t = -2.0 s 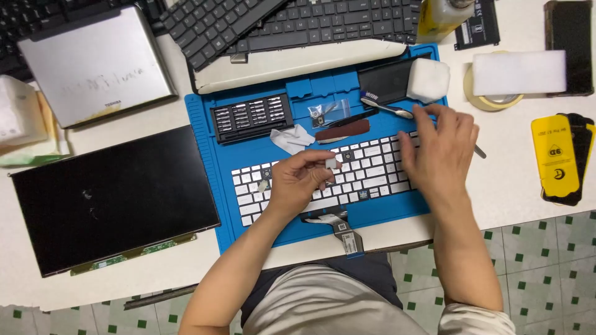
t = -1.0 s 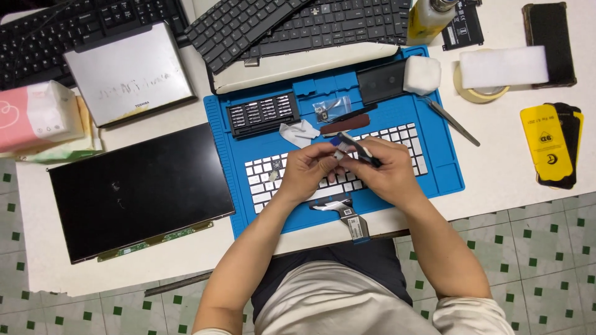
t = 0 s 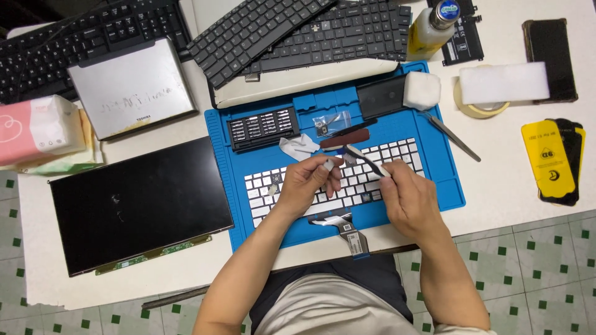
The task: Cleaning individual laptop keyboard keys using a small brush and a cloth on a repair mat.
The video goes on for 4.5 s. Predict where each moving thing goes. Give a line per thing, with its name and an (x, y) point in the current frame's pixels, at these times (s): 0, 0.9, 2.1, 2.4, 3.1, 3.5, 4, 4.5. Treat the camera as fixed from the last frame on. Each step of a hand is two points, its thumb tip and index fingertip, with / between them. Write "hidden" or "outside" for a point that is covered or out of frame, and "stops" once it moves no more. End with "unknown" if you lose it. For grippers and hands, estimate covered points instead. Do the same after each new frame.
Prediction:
blue and white toothbrush: (380, 171) (372, 171) (423, 136) (413, 142) stops
metal tweezers: (453, 138) (453, 138) (453, 138) (452, 114) (407, 132) (378, 144) (375, 128) (382, 88)
small silver keycap: (329, 165) (326, 162) hidden hidden hidden (342, 171) (341, 165) (333, 160)
left hand: (327, 164)/(341, 163) (325, 161)/(336, 163) (336, 165)/(334, 161) (328, 165)/(333, 158) (338, 172)/(336, 171) (342, 172)/(343, 153) (343, 170)/(340, 155) (329, 160)/(331, 154)
right hand: (386, 174)/(379, 174) (382, 174)/(377, 163) (430, 145)/(431, 130) (440, 132)/(442, 119) (417, 156)/(414, 146) (349, 172)/(345, 176) (350, 167)/(344, 170) (380, 143)/(366, 141)

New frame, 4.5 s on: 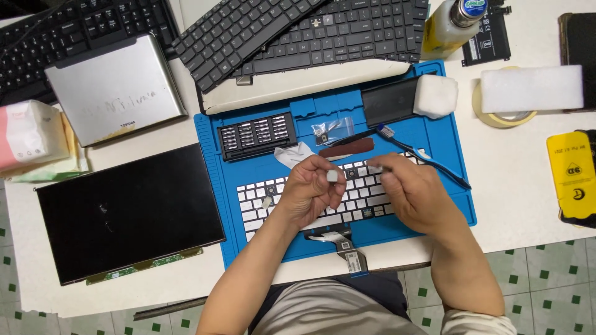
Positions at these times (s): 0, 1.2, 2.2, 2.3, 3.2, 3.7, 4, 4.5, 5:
metal tweezers: (380, 168) (344, 168) (345, 173) (345, 174) (345, 172) (349, 167) (369, 157) (398, 155) (416, 179)
left hand: (327, 177)/(331, 169) (334, 174)/(336, 167) (334, 173)/(338, 167) (336, 175)/(338, 167) (341, 179)/(342, 164) (340, 176)/(341, 162) (346, 179)/(340, 165) (361, 176)/(354, 164) (384, 189)/(379, 181)
right hand: (384, 167)/(369, 160) (356, 177)/(355, 172) (355, 175)/(355, 173) (355, 176)/(355, 175) (360, 173)/(352, 175) (362, 173)/(358, 170) (378, 157)/(370, 158) (404, 156)/(400, 152) (417, 160)/(398, 175)

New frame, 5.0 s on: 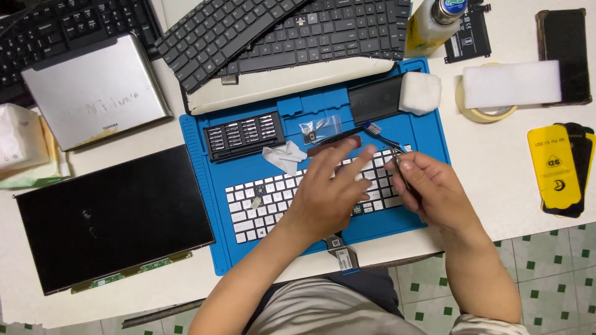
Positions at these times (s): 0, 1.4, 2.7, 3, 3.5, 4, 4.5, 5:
blue and white toothbrush: (402, 149) (402, 149) (356, 172) (360, 167) (367, 167) (355, 167) stops
metal tweezers: (404, 179) (468, 139) (458, 155) stops
left hand: (374, 188)/(369, 181) (319, 175)/(318, 167) (311, 176)/(315, 169) (311, 176)/(315, 167) (313, 175)/(317, 169) (309, 173)/(313, 165) (311, 176)/(316, 168) (307, 171)/(308, 163)
right hand: (405, 159)/(388, 174) (462, 138)/(461, 128) (381, 181)/(371, 181) (387, 174)/(382, 181) (394, 175)/(384, 183) (376, 167)/(378, 183) (379, 168)/(380, 185) (375, 170)/(376, 182)

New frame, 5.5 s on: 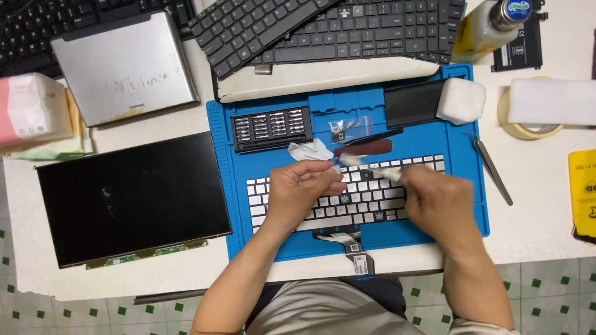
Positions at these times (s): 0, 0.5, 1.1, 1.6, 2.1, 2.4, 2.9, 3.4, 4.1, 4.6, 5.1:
blue and white toothbrush: (392, 173) (388, 185) (384, 181) (385, 185) (389, 188) (398, 181) (387, 184) (386, 184) (398, 180) (423, 156) (448, 148)
left hand: (334, 174)/(334, 166) (332, 182)/(342, 169) (329, 175)/(342, 166) (330, 173)/(340, 167) (326, 175)/(335, 168) (326, 174)/(335, 167) (328, 177)/(337, 170) (327, 176)/(335, 169) (327, 172)/(336, 166) (317, 167)/(321, 161) (321, 168)/(326, 160)
right hand: (405, 175)/(404, 186) (395, 181)/(394, 191) (390, 177)/(389, 185) (392, 181)/(389, 187) (394, 186)/(392, 191) (409, 179)/(401, 186) (395, 183)/(393, 191) (393, 182)/(393, 190) (407, 181)/(401, 188) (435, 159)/(432, 165) (458, 140)/(467, 135)

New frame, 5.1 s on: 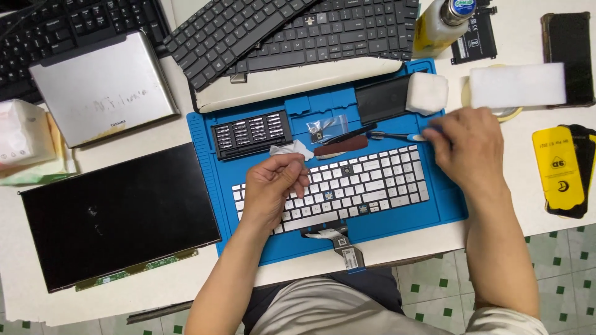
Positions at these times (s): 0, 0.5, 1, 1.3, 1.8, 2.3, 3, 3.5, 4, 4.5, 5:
small white square sponge: (426, 93) (441, 90) (347, 174) (355, 174) (364, 168) (363, 171) (351, 190) (356, 186) (357, 180) (411, 102) (414, 95)
small silver keycap: (315, 166) (319, 164) hidden hidden hidden hidden hidden hidden hidden (306, 162) (326, 169)
left hand: (300, 166)/(305, 159) (315, 169)/(316, 158) (328, 171)/(329, 160) (330, 173)/(332, 163) (336, 179)/(336, 160) (337, 181)/(337, 165) (332, 177)/(333, 165) (338, 180)/(338, 168) (336, 173)/(335, 162) (307, 167)/(307, 154) (326, 175)/(326, 164)
right hand: (427, 129)/(435, 124) (446, 103)/(446, 80) (335, 177)/(333, 160) (339, 175)/(337, 160) (351, 171)/(349, 161) (352, 173)/(347, 164) (339, 195)/(331, 176) (341, 188)/(337, 173) (344, 180)/(341, 167) (399, 98)/(420, 72) (325, 180)/(327, 172)

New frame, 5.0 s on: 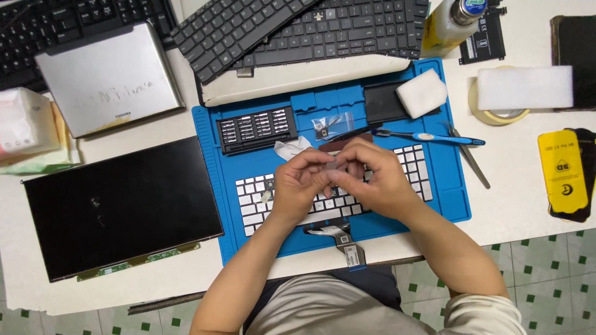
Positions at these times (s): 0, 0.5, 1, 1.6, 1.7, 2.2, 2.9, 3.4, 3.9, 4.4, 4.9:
small silver keycap: (332, 165) (347, 172) (354, 199) (353, 190) (354, 190) (352, 166) stops
left hand: (332, 171)/(332, 159) (342, 172)/(342, 163) (352, 202)/(349, 196) (350, 199)/(344, 185) (351, 200)/(344, 185) (329, 196)/(344, 185) (329, 190)/(347, 169) stops
right hand: (331, 175)/(334, 167) (355, 162)/(350, 172) (359, 192)/(359, 198) (355, 189)/(355, 184) (355, 190)/(355, 184) (357, 166)/(357, 161) (356, 166)/(354, 163) (356, 163)/(353, 163) (359, 174)/(356, 173) (358, 169)/(354, 169) (358, 171)/(352, 163)

